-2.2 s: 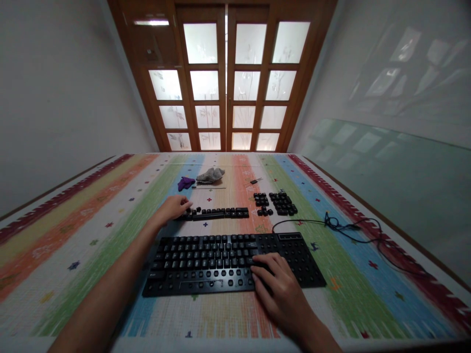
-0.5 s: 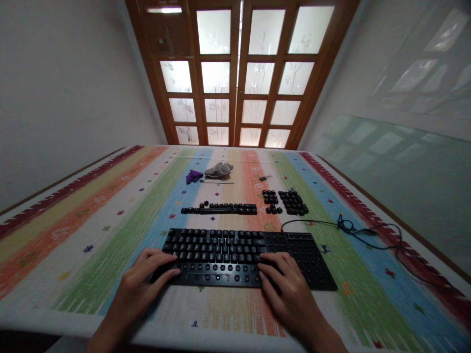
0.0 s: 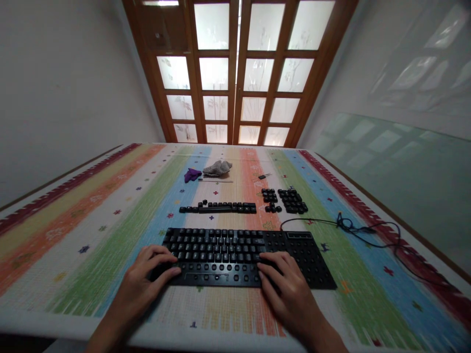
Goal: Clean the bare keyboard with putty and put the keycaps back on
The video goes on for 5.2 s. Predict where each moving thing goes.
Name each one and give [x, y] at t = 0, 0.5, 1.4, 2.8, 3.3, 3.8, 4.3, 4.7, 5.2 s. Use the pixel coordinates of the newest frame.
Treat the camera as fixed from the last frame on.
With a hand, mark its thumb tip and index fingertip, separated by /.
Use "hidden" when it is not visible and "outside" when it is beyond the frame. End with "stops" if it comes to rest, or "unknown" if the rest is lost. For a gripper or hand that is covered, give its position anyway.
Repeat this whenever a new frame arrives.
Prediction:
left hand: [178, 267]/[176, 262] [178, 268]/[176, 260] [182, 263]/[175, 266] [176, 270]/[177, 264] [173, 272]/[176, 269] [171, 271]/[177, 267] [170, 269]/[177, 266] [168, 267]/[178, 268] [168, 266]/[178, 267]
right hand: [266, 273]/[256, 268] [266, 272]/[256, 267] [266, 273]/[256, 268] [265, 273]/[256, 268] [265, 272]/[256, 268] [266, 272]/[255, 268] [265, 272]/[256, 267] [257, 266]/[248, 265] [204, 207]/[204, 210]

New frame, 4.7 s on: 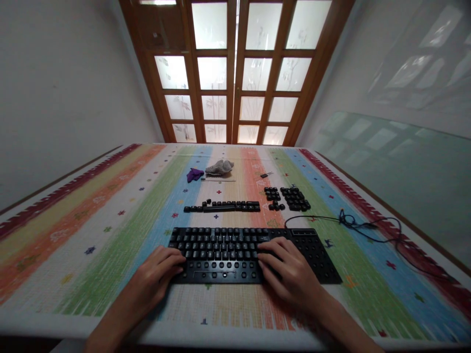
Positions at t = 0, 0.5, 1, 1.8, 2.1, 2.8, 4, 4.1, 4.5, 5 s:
small black keycap: [205, 204] [205, 204] [204, 203] [200, 200] [197, 195] [184, 261] [187, 262] [187, 262] hidden hidden
left hand: [177, 266]/[186, 266] [176, 265]/[186, 265] [174, 264]/[186, 267] [181, 270]/[185, 272] [180, 273]/[188, 268] [180, 274]/[185, 263] [180, 274]/[187, 265] [180, 273]/[187, 266] [178, 275]/[189, 270] [175, 274]/[190, 269]
right hand: [265, 263]/[256, 263] [209, 207]/[208, 209] [203, 204]/[202, 204] [200, 203]/[200, 201] [195, 200]/[194, 196] [183, 273]/[184, 270] [185, 265]/[189, 271] [186, 265]/[189, 271] [188, 270]/[187, 272] [187, 280]/[183, 268]

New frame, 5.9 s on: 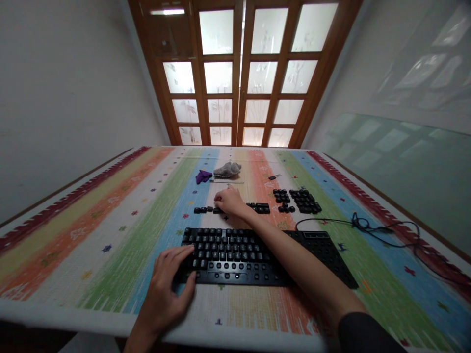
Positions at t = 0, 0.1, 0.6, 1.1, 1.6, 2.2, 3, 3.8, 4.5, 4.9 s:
small black keycap: [216, 202] [216, 202] [211, 227] [215, 259] [212, 266] [209, 260] [209, 259] [211, 262] [213, 265] hidden
left hand: [190, 269]/[195, 251] [188, 269]/[192, 250] [192, 266]/[195, 252] [203, 270]/[205, 259] [196, 268]/[204, 255] [198, 268]/[206, 259] [200, 268]/[208, 261] [202, 269]/[209, 264] [205, 270]/[212, 263] [206, 269]/[213, 266]
right hand: [216, 202]/[214, 203] [216, 202]/[214, 203] [211, 231]/[209, 225] [219, 269]/[213, 257] [212, 272]/[210, 270] [210, 273]/[213, 277] [212, 272]/[216, 278] [205, 280]/[211, 281] [217, 243]/[225, 247] [226, 205]/[226, 207]

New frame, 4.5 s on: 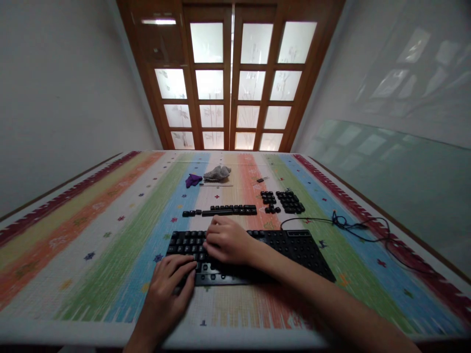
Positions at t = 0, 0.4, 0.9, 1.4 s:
right hand: [203, 245]/[212, 249] [215, 208]/[215, 210] [210, 208]/[209, 208] [209, 207]/[206, 206]

